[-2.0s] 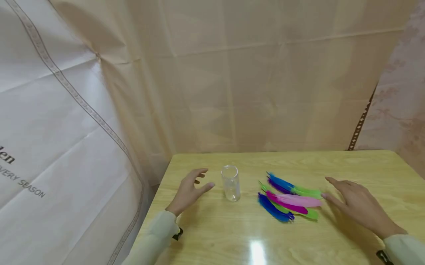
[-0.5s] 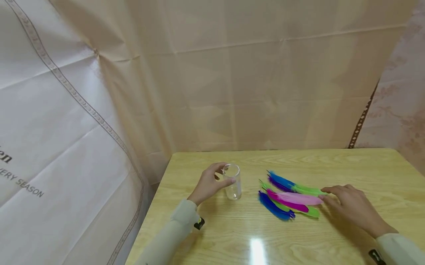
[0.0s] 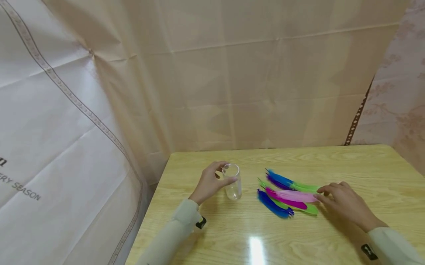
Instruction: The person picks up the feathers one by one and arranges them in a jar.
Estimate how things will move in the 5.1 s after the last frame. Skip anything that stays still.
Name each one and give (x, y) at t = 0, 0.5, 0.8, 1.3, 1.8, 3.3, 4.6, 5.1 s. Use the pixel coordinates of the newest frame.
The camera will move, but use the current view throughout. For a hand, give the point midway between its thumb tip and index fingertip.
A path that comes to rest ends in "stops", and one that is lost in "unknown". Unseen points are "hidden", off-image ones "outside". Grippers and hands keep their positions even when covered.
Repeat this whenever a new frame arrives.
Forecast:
light pink feather: (297, 196) (296, 196) (295, 196) (297, 194) (298, 192) (305, 186) (298, 173) (295, 170)
right hand: (315, 195) (313, 199) (315, 200) (316, 196) (317, 189) (320, 179) (318, 169) (316, 166)

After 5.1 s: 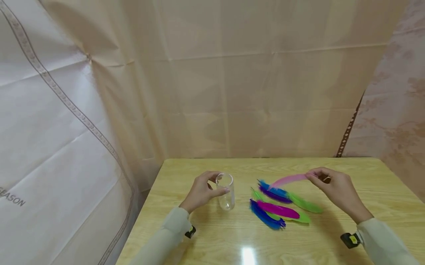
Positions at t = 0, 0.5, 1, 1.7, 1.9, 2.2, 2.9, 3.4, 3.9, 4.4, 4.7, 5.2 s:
light pink feather: (287, 180) (282, 175) (277, 173) (270, 168) (268, 167) (266, 167) (259, 165) (259, 165) (253, 163) (250, 165) (248, 166) (244, 170)
right hand: (307, 176) (301, 172) (297, 169) (290, 164) (288, 163) (285, 163) (279, 162) (278, 161) (274, 159) (270, 160) (267, 161) (262, 164)

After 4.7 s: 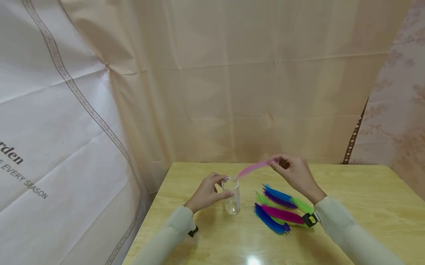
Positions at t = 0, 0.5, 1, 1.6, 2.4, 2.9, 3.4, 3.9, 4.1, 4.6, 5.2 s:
light pink feather: (252, 168) (247, 172) (242, 177) (235, 185) (232, 190) (230, 197) (230, 198) (232, 193) stops
right hand: (269, 163) (265, 166) (258, 170) (250, 176) (240, 184) (236, 187) (237, 188) (242, 185) (247, 185) (263, 185) (278, 187)

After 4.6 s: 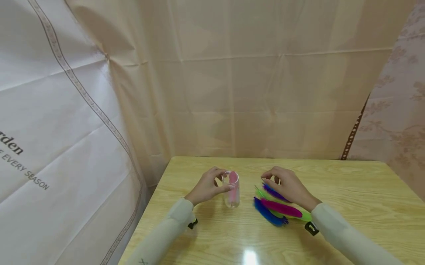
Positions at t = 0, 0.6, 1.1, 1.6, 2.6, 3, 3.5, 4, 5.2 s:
right hand: (263, 180) (278, 182) (292, 185) (301, 187) (313, 196) (314, 203) (315, 208) (316, 208) (318, 193)

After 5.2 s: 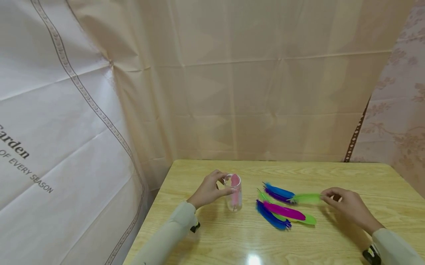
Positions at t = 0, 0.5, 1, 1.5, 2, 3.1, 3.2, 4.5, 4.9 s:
lime green feather: (306, 199) (306, 198) (306, 197) (304, 196) (303, 195) (298, 191) (297, 191) (289, 186) (285, 184)
right hand: (321, 196) (321, 194) (320, 192) (319, 191) (317, 190) (313, 186) (312, 186) (303, 181) (300, 180)

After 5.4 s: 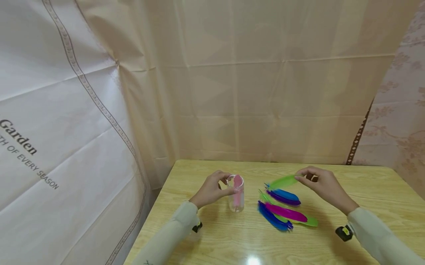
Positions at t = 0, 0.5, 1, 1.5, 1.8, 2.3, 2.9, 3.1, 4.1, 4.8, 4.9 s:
lime green feather: (282, 183) (278, 180) (272, 178) (267, 177) (264, 175) (260, 174) (254, 172) (252, 171) (245, 174) (238, 182) (236, 184)
right hand: (297, 178) (293, 175) (287, 173) (282, 171) (279, 171) (275, 168) (268, 166) (266, 166) (257, 168) (247, 176) (246, 177)

